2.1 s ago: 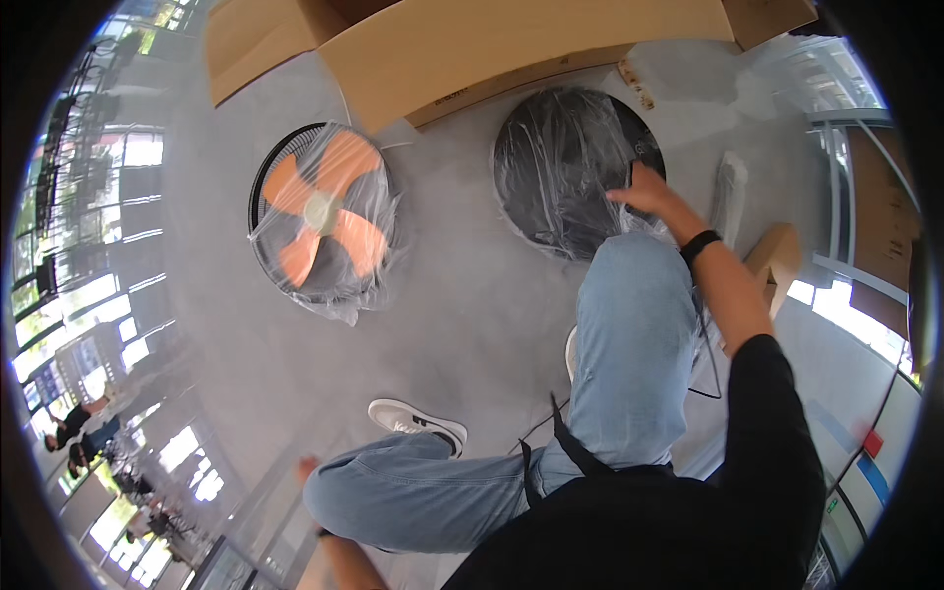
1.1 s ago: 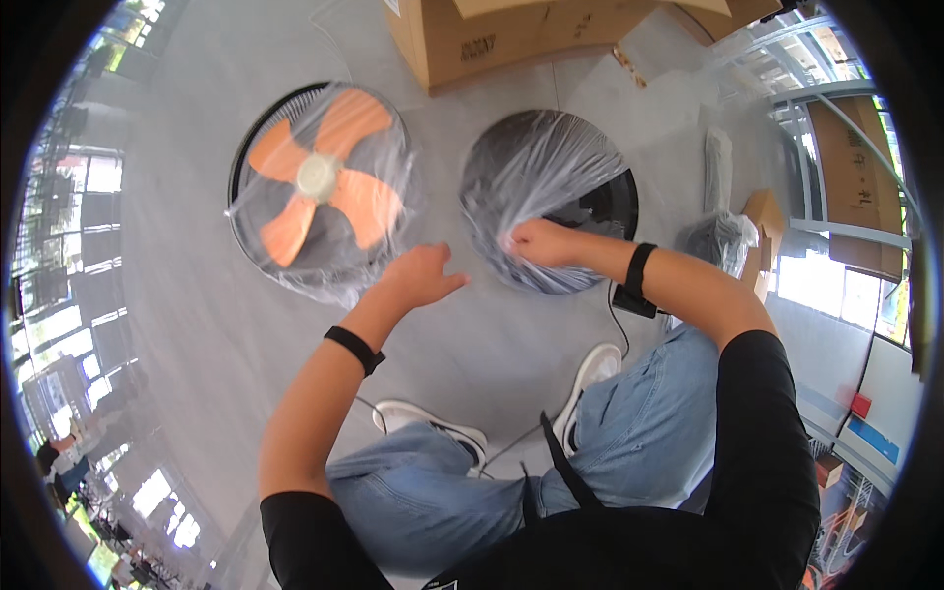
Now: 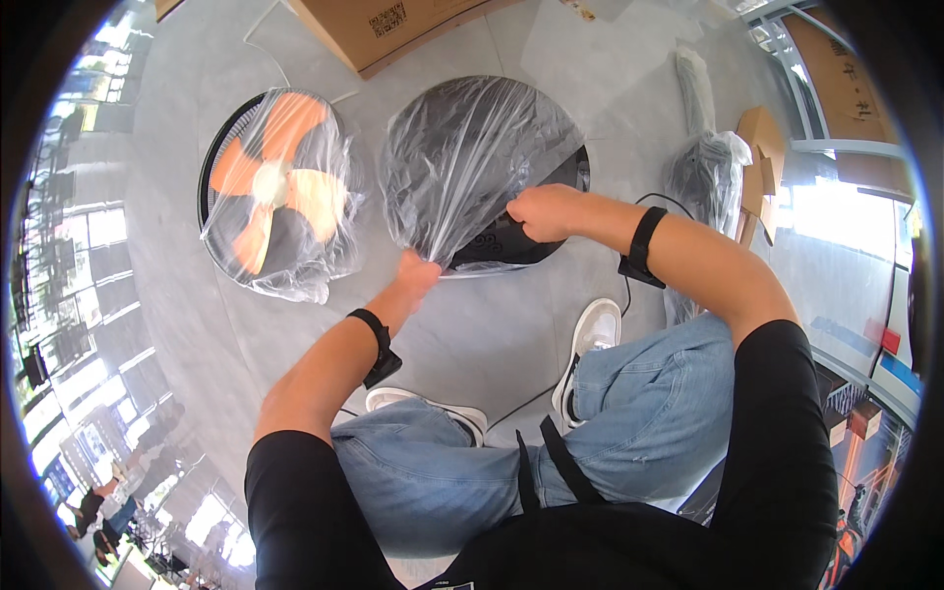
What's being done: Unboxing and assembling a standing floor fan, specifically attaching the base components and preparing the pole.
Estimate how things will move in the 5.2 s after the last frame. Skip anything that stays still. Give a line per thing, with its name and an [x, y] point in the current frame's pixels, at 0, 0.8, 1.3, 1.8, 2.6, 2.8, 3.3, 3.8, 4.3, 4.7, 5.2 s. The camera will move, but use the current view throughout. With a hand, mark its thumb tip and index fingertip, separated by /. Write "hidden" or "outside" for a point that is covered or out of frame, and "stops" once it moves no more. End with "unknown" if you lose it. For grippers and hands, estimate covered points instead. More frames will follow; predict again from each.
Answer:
black round fan base cover: [488, 174] [486, 133] [498, 126] [507, 112] [561, 55] [602, 22] outside outside outside outside [515, 24]
grey concrete base weight disc: hidden hidden hidden hidden [521, 119] [511, 105] [509, 92] [502, 95] [493, 97] [488, 100] [452, 110]
clear plastic bag: [460, 162] [452, 116] [461, 107] [456, 85] [478, 48] [516, 32] outside [508, 17] [522, 18] [495, 31] [457, 44]
left hand: [432, 263]/[427, 251] [420, 197]/[402, 172] [435, 191]/[419, 168] [438, 158]/[418, 133] [453, 65]/[447, 35] [463, 25]/[465, 16] outside outside outside [439, 9]/[454, 6] [352, 16]/[344, 2]
right hand: [533, 218]/[523, 216] [502, 213]/[468, 168] [482, 197]/[467, 148] [492, 163]/[481, 143] [532, 96]/[513, 40] [549, 59]/[531, 10] outside outside outside [554, 1]/outside [493, 61]/[479, 31]

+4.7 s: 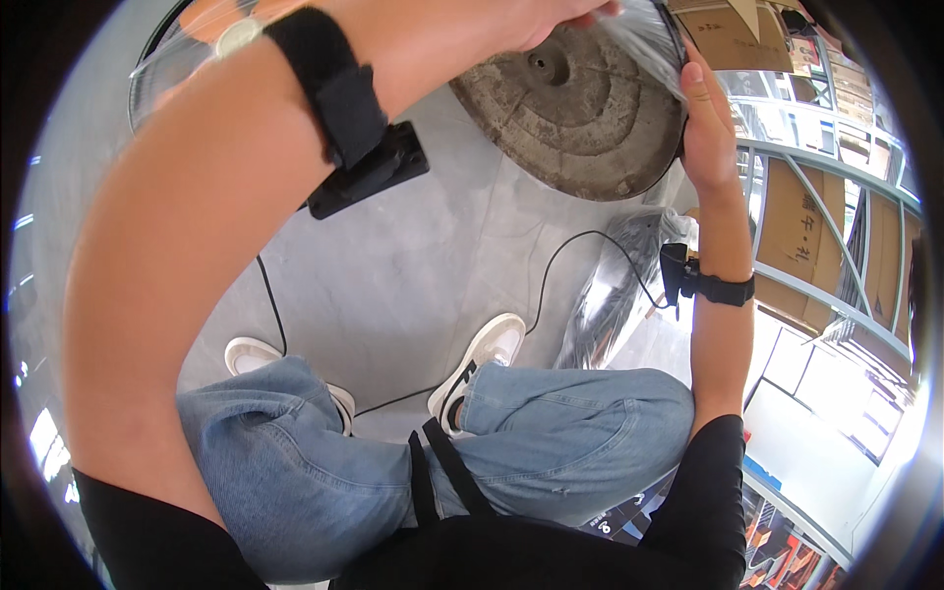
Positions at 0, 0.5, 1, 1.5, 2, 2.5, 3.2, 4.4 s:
black round fan base cover: [679, 66] [619, 31] [567, 24] [585, 30] [628, 43] [599, 88] [603, 95] [565, 135]
grey concrete base weight disc: [561, 81] [567, 67] [507, 68] [512, 74] [576, 76] [518, 93] [501, 49] [499, 42]
clear plastic bag: [646, 41] [569, 20] [524, 29] [541, 45] [594, 54] [521, 42] [552, 34] [558, 118]
right hand: [701, 62]/[672, 30] [649, 63]/[643, 32] [605, 74]/[604, 38] [630, 55]/[595, 20] [660, 46]/[632, 23] [690, 50]/[662, 32] [695, 91]/[685, 75] [636, 158]/[650, 169]

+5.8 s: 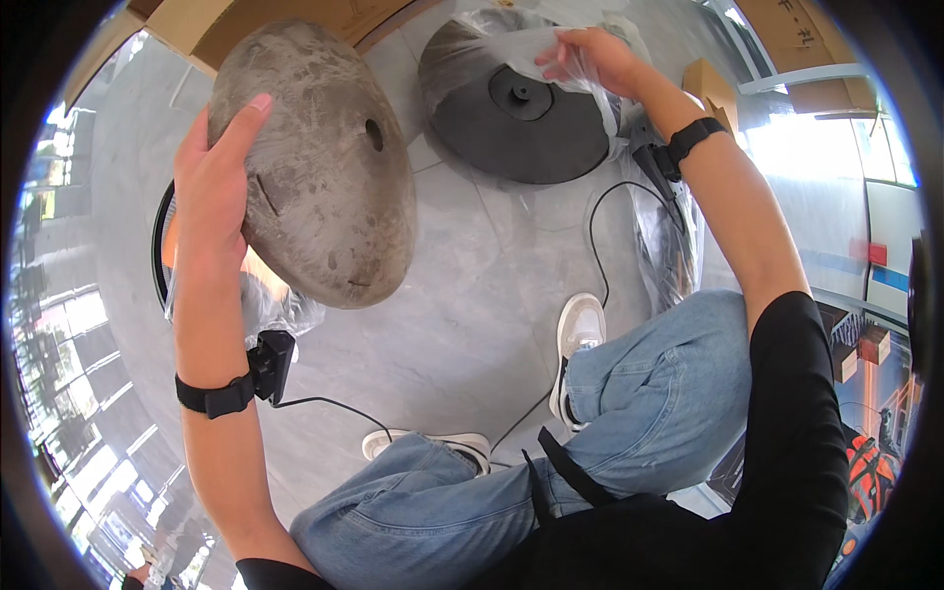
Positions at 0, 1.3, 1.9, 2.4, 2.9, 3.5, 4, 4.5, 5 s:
grey concrete base weight disc: [313, 164] [309, 164] [337, 136] [363, 128] [327, 151] [340, 139] [325, 148] [304, 169] [315, 160]
clear plastic bag: [534, 62] [559, 138] [549, 114] [556, 111] [565, 143] [538, 155] [519, 164] [506, 212] [522, 220]
left hand: [262, 93]/[259, 90] [227, 141]/[232, 120] [293, 127]/[283, 88] [338, 113]/[322, 58] [290, 109]/[282, 70] [304, 93]/[296, 56] [274, 109]/[268, 75] [251, 121]/[246, 96] [264, 111]/[259, 80]
right hand: [560, 25]/[567, 53] [591, 131]/[591, 123] [512, 138]/[498, 127] [512, 109]/[504, 93] [506, 33]/[490, 35] [583, 72]/[583, 63] [573, 130]/[571, 131] [568, 138]/[575, 139] [589, 133]/[591, 129]

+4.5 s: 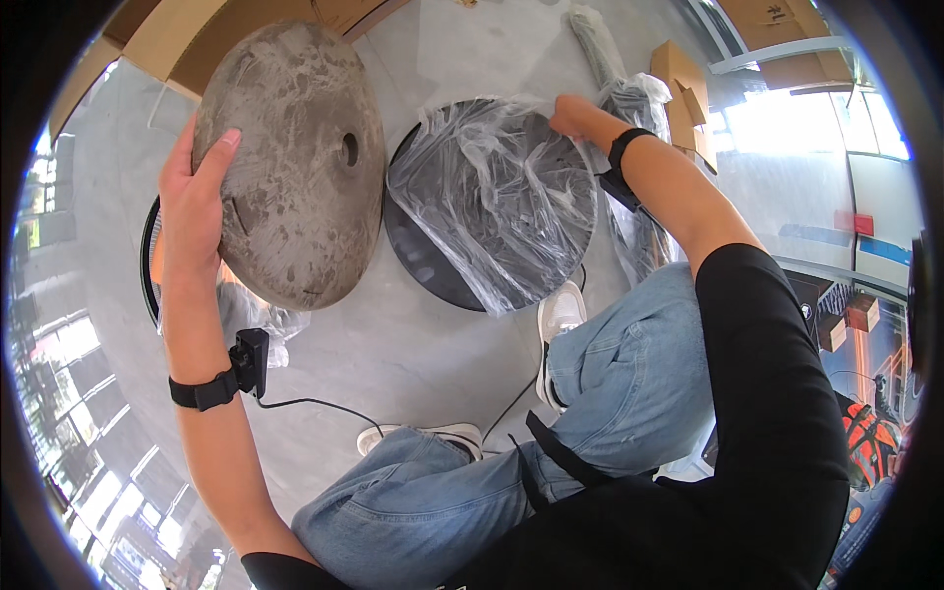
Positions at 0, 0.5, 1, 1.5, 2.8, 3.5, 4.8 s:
black round fan base cover: [491, 204] [491, 204] [491, 204] [491, 204] [504, 39] [476, 94] [320, 176]
grey concrete base weight disc: [291, 165] [300, 156] [311, 157] [304, 162] [290, 164] [273, 185] hidden
clear plastic bag: [496, 198] [512, 206] [618, 102] [608, 58] hidden hidden [592, 15]
left hand: [237, 123]/[232, 98] [250, 112]/[244, 82] [251, 104]/[248, 81] [237, 113]/[234, 95] [236, 119]/[239, 93] [210, 121]/[228, 108] [209, 134]/[235, 123]
right hand: [556, 123]/[563, 124] [577, 118]/[579, 114] outside outside [538, 21]/[524, 8] [559, 14]/[545, 12] [538, 41]/[524, 52]

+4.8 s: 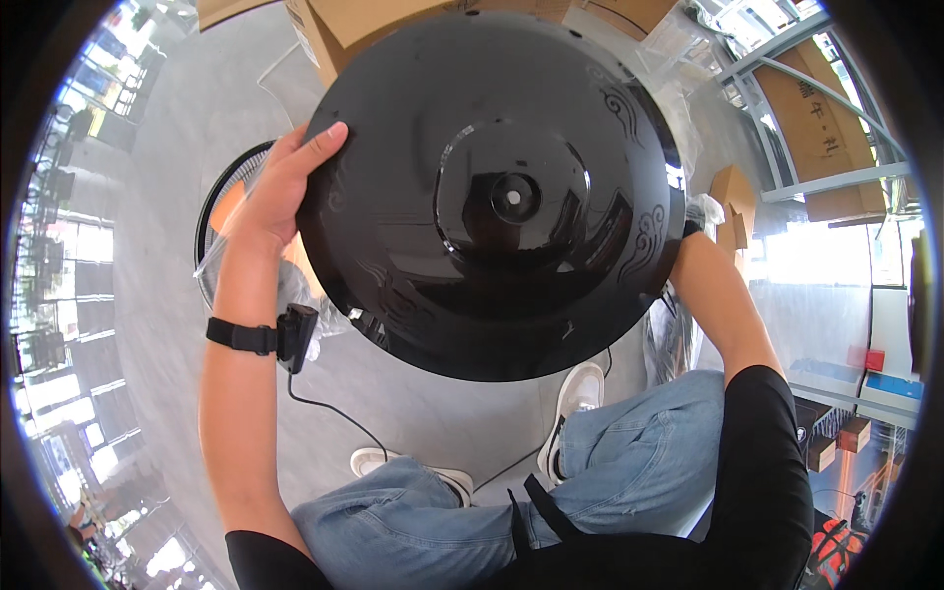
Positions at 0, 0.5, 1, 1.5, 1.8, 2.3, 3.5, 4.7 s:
black round fan base cover: [499, 196] [417, 175] [493, 137] [524, 150] [532, 155] [524, 152] [450, 146] [533, 132]
grey concrete base weight disc: hidden hidden hidden [425, 255] [447, 261] [482, 202] [439, 206] [391, 209]
left hand: [345, 117]/[358, 120] [386, 111]/[383, 96] [442, 159]/[428, 108] [497, 169]/[475, 113] [501, 174]/[476, 115] [474, 145]/[457, 98] [400, 138]/[354, 126] [355, 164]/[361, 142]
right hand: [614, 140]/[598, 146] [587, 124]/[556, 155] [537, 150]/[523, 166] [515, 112]/[525, 122] [476, 104]/[508, 104] [474, 130]/[496, 98] [511, 105]/[515, 81] [595, 53]/[614, 52]

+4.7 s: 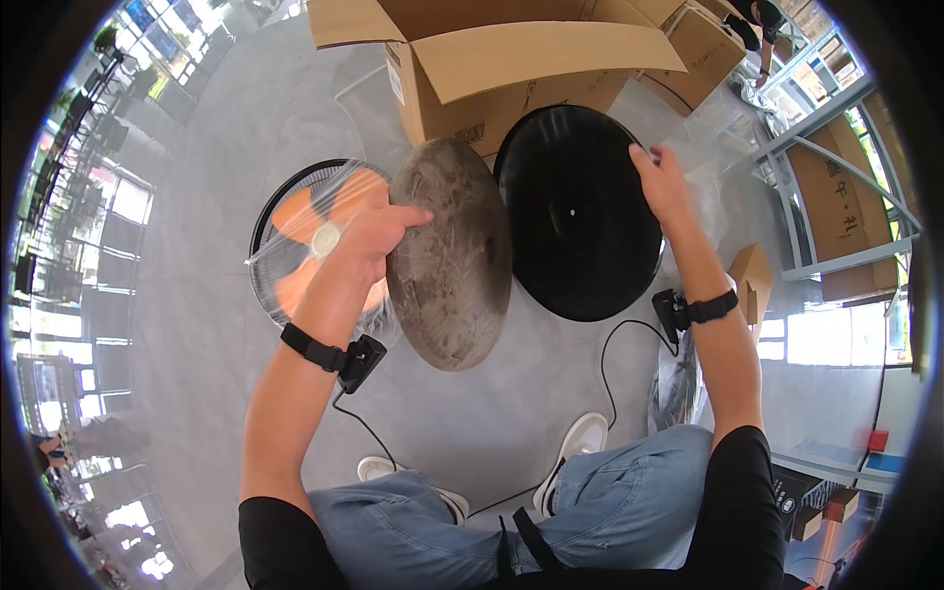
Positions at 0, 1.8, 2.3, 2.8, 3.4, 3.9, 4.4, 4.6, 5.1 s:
black round fan base cover: [577, 212] [455, 249] [451, 248] [465, 246] [482, 249] [541, 203] [568, 194] [570, 194] [575, 198]
grey concrete base weight disc: [450, 254] [418, 291] [416, 291] [426, 287] [455, 280] [457, 256] [447, 263] stops
left hand: [428, 210]/[432, 191] [396, 155]/[436, 166] [395, 158]/[434, 167] [402, 152]/[438, 164] [426, 153]/[469, 164] [417, 159]/[446, 168] [414, 189]/[424, 190] [401, 195]/[407, 198] [388, 208]/[390, 209]

